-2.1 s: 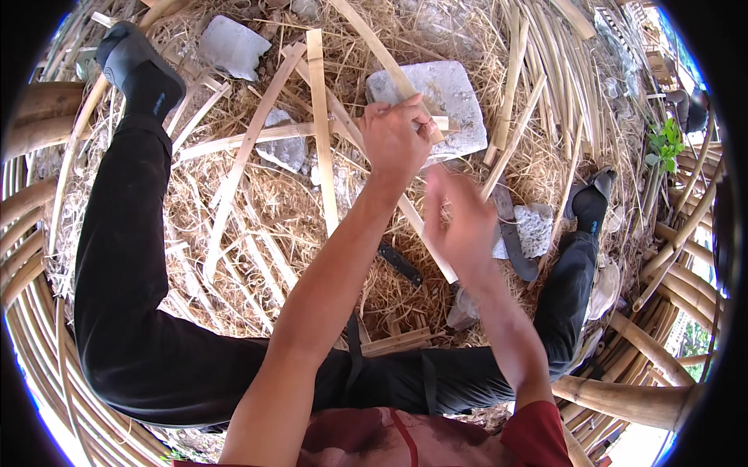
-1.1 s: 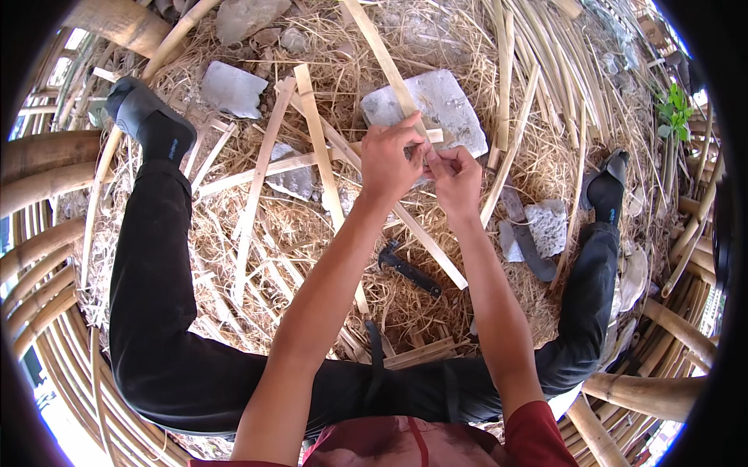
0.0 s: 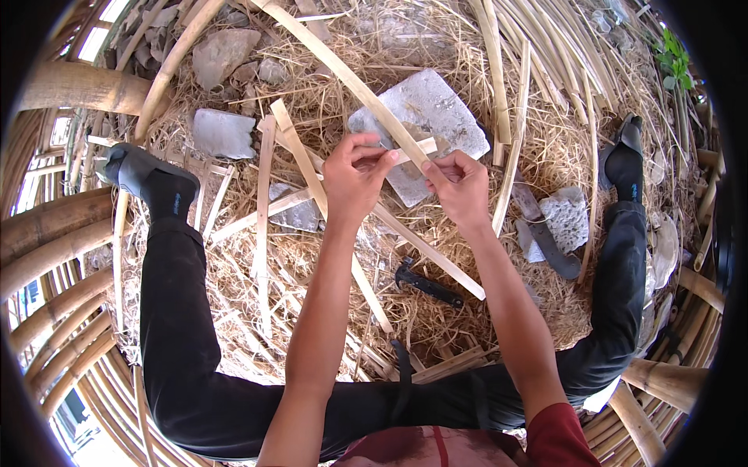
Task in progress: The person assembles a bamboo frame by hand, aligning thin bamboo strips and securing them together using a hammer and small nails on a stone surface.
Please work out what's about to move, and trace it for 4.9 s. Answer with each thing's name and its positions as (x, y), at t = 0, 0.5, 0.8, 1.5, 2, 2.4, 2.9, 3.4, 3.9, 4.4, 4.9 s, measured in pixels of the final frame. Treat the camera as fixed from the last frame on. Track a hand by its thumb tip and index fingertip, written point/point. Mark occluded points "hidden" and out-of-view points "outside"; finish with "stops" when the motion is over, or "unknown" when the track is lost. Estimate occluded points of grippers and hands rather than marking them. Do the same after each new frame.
black claw hammer: (425, 285) (425, 285) (425, 285) (425, 285) (425, 285) (425, 285) (419, 278) (480, 242) (473, 155) stops
long bamboo strip: (346, 77) (344, 74) (348, 75) (350, 79) (351, 80) (354, 80) (375, 100) (377, 106) (377, 105) (371, 100) (364, 94)
left hand: (392, 152)/(383, 149) (396, 148)/(398, 137) (403, 149)/(406, 137) (405, 154)/(405, 147) (404, 154)/(403, 149) (403, 155)/(408, 148) (409, 153)/(415, 147) (410, 155)/(414, 150) (411, 154)/(415, 149) (412, 153)/(413, 148) (418, 152)/(412, 144)
right hand: (426, 164)/(429, 170) (425, 165)/(428, 172) (424, 168)/(426, 174) (421, 170)/(424, 174) (420, 169)/(422, 173) (424, 168)/(428, 173) (431, 292)/(436, 276) (469, 269)/(477, 264) (457, 192)/(476, 197) (458, 190)/(477, 193) (464, 189)/(481, 197)

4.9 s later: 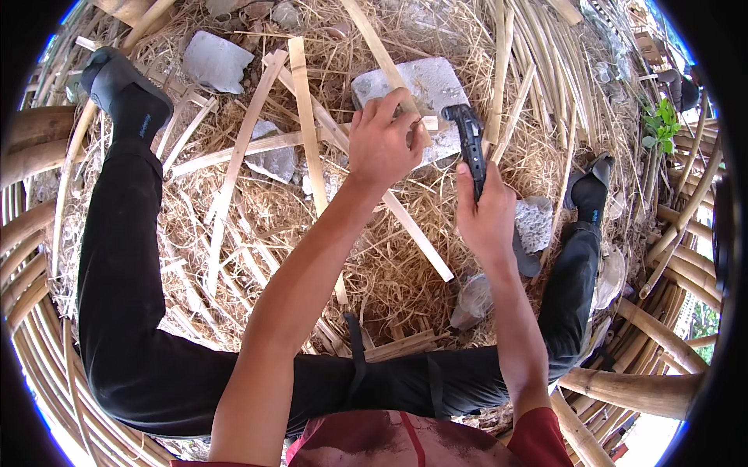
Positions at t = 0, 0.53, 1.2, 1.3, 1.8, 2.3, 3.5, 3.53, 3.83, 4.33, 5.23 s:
black claw hammer: (470, 142) (476, 154) (485, 171) (483, 174) (465, 164) (493, 142) (446, 129) (447, 129) (451, 127) (450, 130) (462, 132)
long bamboo strip: (383, 58) (379, 47) (373, 40) (373, 42) (372, 45) (374, 45) (372, 43) (370, 41) (363, 39) (356, 42) (362, 38)
right hand: (460, 168)/(472, 181) (467, 173)/(476, 189) (478, 189)/(480, 204) (475, 190)/(478, 206) (457, 187)/(466, 196) (477, 167)/(486, 172) (423, 153)/(439, 150) (423, 153)/(439, 150) (429, 152)/(441, 150) (430, 153)/(443, 150) (439, 149)/(446, 156)

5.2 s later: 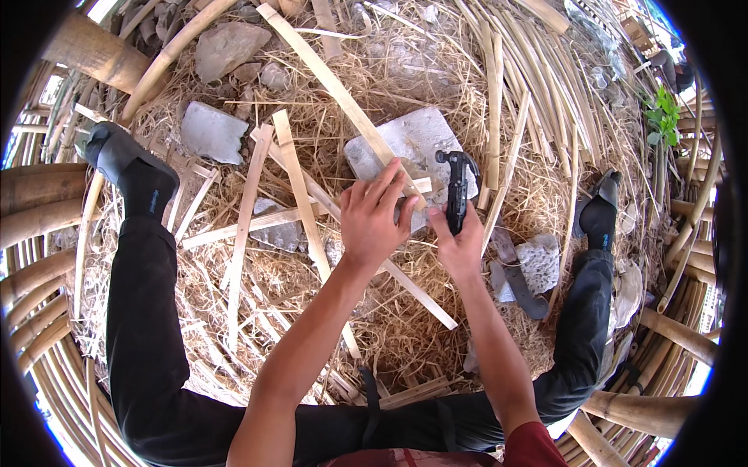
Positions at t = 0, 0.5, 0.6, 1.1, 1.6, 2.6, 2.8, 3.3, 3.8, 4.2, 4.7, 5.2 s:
black claw hammer: (457, 187) (471, 205) (473, 209) (465, 204) (446, 202) (494, 199) (453, 205) (466, 188) (463, 179) (456, 179) (493, 194) (458, 191)
right hand: (435, 207)/(444, 211) (463, 231)/(473, 236) (466, 232)/(475, 235) (459, 228)/(474, 236) (450, 227)/(467, 227) (456, 227)/(469, 220) (451, 235)/(464, 231) (461, 216)/(475, 223) (430, 202)/(442, 206) (426, 206)/(438, 204) (464, 205)/(471, 210) (422, 212)/(435, 212)

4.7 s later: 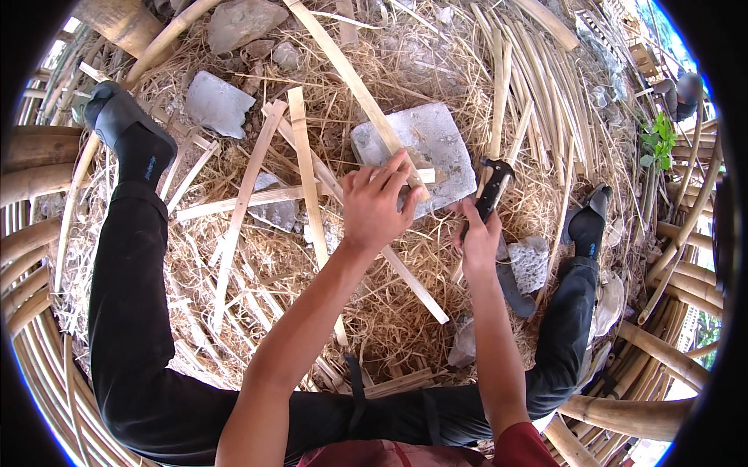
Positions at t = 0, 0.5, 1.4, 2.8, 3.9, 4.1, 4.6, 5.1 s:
black claw hammer: (491, 191) (457, 185) (455, 183) (452, 181) (455, 182) (453, 181) (458, 180) (462, 178)
right hand: (462, 199)/(467, 205) (420, 203)/(432, 204) (419, 200)/(433, 200) (416, 203)/(430, 203) (420, 204)/(435, 202) (419, 204)/(434, 202) (423, 203)/(437, 200) (437, 198)/(444, 202)

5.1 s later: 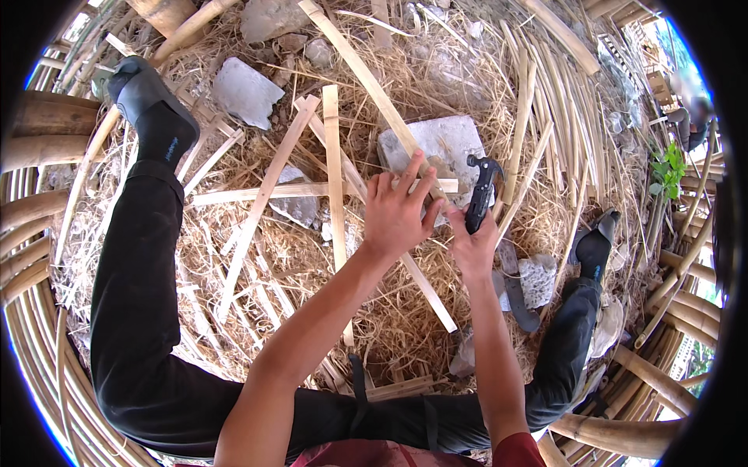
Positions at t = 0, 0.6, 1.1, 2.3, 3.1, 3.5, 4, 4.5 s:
black claw hammer: (482, 191) (479, 212) (480, 211) (476, 194) (498, 211) (480, 210) (514, 229) (460, 211)
long bamboo strip: (381, 100) (377, 100) (377, 102) (382, 105) (391, 107) stops
right hand: (456, 209)/(462, 213) (470, 233)/(483, 241) (472, 231)/(485, 239) (440, 209)/(451, 212) (482, 221)/(477, 232) (469, 235)/(480, 235) (483, 248)/(497, 243) (459, 237)/(473, 231)

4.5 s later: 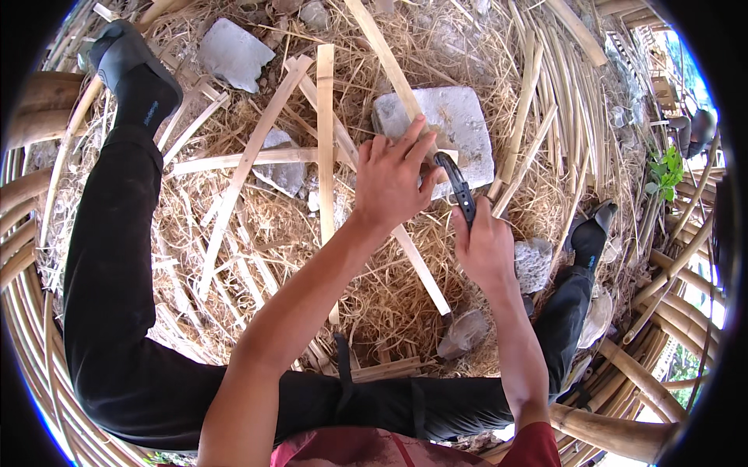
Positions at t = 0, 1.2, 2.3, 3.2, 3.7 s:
black claw hammer: (459, 187) (460, 184) (489, 193) (494, 184) (520, 187)
long bamboo strip: (396, 77) (391, 82) (422, 60) (424, 66) (428, 73)
thin pale bamboo strip: (304, 155) (297, 157) (324, 133) (325, 125) (328, 126)
left hand: (434, 173)/(433, 137) (432, 170)/(417, 119) (450, 159)/(441, 121) (452, 162)/(451, 127) (452, 161)/(451, 127)
right hand: (457, 214)/(472, 209) (468, 210)/(482, 197) (476, 210)/(479, 212) (479, 197)/(493, 194) (485, 196)/(499, 200)

